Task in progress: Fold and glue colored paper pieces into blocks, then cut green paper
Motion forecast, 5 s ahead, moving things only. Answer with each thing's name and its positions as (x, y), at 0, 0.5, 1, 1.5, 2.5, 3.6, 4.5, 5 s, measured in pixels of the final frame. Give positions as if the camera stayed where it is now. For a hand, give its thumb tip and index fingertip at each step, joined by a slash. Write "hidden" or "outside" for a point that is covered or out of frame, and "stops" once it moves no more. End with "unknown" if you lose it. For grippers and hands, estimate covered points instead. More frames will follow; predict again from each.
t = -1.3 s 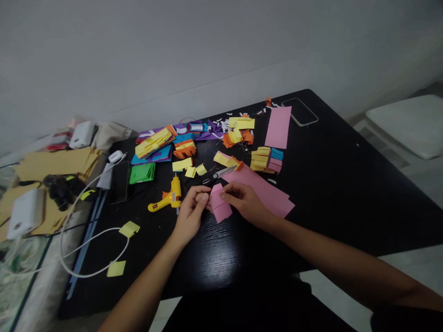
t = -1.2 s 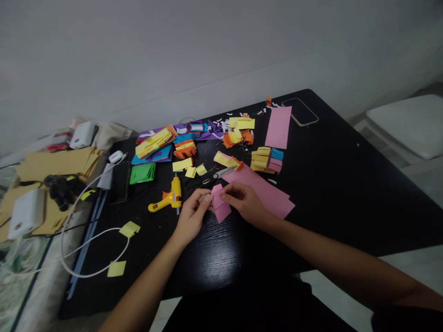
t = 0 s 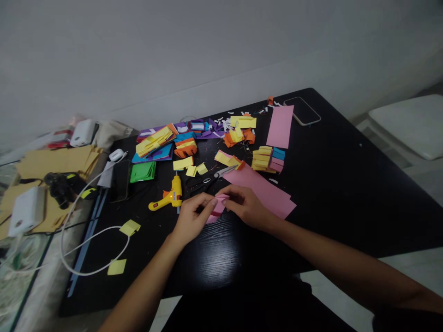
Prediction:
folded pink paper piece: (217, 208) (215, 209) (215, 212) (215, 214) (213, 214) (216, 198) (215, 190) (219, 195)
left hand: (217, 201)/(218, 206) (216, 198)/(217, 204) (220, 204)/(217, 209) (218, 205)/(218, 210) (215, 200)/(215, 208) (215, 199)/(212, 188) (212, 194)/(207, 187) (216, 199)/(212, 191)
right hand: (221, 201)/(216, 199) (218, 197)/(218, 198) (219, 198)/(218, 202) (217, 201)/(217, 203) (217, 200)/(217, 202) (222, 200)/(219, 191) (224, 193)/(222, 188) (220, 197)/(224, 201)

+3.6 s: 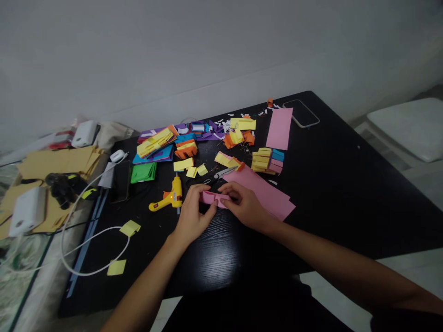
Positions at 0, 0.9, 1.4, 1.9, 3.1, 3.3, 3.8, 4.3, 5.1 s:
left hand: (215, 200)/(212, 189) (212, 195)/(207, 188) (216, 199)/(212, 192) (212, 196)/(211, 194) (209, 196)/(210, 198) stops
right hand: (222, 200)/(219, 192) (224, 194)/(222, 189) (220, 198)/(224, 201) (220, 201)/(222, 204) (220, 202)/(219, 203) (220, 201)/(218, 203) (220, 201)/(221, 203) (221, 202)/(219, 206) (221, 201)/(216, 201)

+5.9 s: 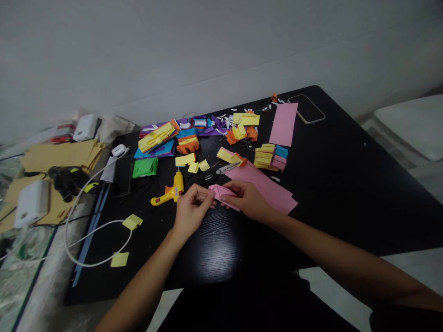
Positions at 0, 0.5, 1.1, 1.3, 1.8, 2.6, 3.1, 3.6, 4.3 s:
left hand: (216, 193)/(211, 196) (216, 194)/(213, 193) (214, 195)/(213, 187) (213, 195)/(213, 187) (218, 198)/(213, 187) (217, 196)/(213, 187) (210, 191)/(209, 187) (208, 192)/(211, 189) (213, 197)/(214, 194)
right hand: (219, 199)/(218, 192) (219, 200)/(219, 194) (218, 198)/(221, 200) (219, 198)/(220, 199) (220, 192)/(220, 194) (218, 199)/(220, 194) (221, 199)/(223, 190) (227, 187)/(227, 190) (221, 193)/(220, 192)

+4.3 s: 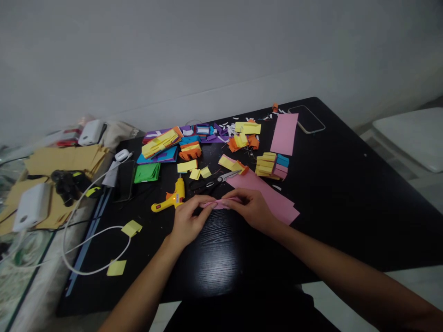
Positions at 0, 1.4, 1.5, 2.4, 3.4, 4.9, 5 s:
folded pink paper piece: (219, 204) (219, 198) (219, 197) (219, 197) (219, 207) (219, 216) (220, 214)
left hand: (214, 205)/(215, 202) (210, 197)/(209, 196) (209, 196)/(209, 193) (208, 194)/(208, 193) (217, 203)/(218, 206) (220, 204)/(219, 196) (219, 203)/(219, 198)
right hand: (222, 202)/(221, 200) (226, 193)/(224, 191) (226, 192)/(224, 190) (227, 189)/(225, 191) (223, 200)/(221, 202) (221, 204)/(221, 195) (221, 205)/(222, 195)

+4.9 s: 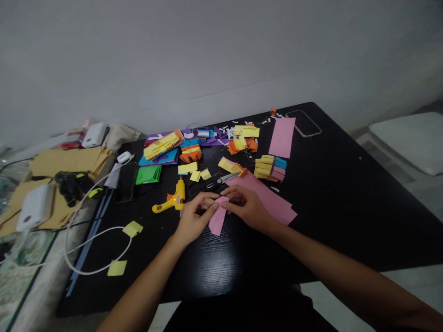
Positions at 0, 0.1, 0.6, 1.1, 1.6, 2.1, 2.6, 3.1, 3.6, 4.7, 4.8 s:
left hand: (219, 205)/(219, 197) (219, 204)/(218, 199) (221, 204)/(216, 202) (219, 205)/(218, 205) (217, 208)/(213, 207) (218, 205)/(218, 201) (217, 203)/(213, 201) (219, 204)/(218, 203) (218, 205)/(218, 206) stops
right hand: (220, 205)/(221, 196) (220, 206)/(222, 196) (220, 205)/(220, 198) (222, 204)/(220, 203) (220, 206)/(220, 203) (221, 204)/(221, 203) (225, 204)/(220, 206) (221, 204)/(221, 200) (222, 203)/(220, 201) stops

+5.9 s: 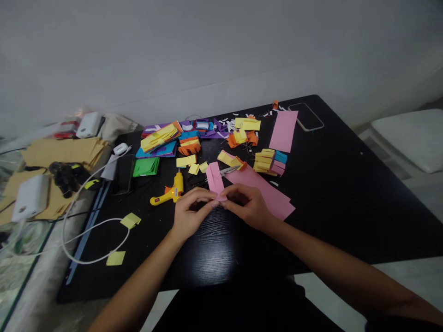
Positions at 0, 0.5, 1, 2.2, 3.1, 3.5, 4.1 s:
folded pink paper piece: (215, 182) (216, 182) (216, 182) (220, 204) stops

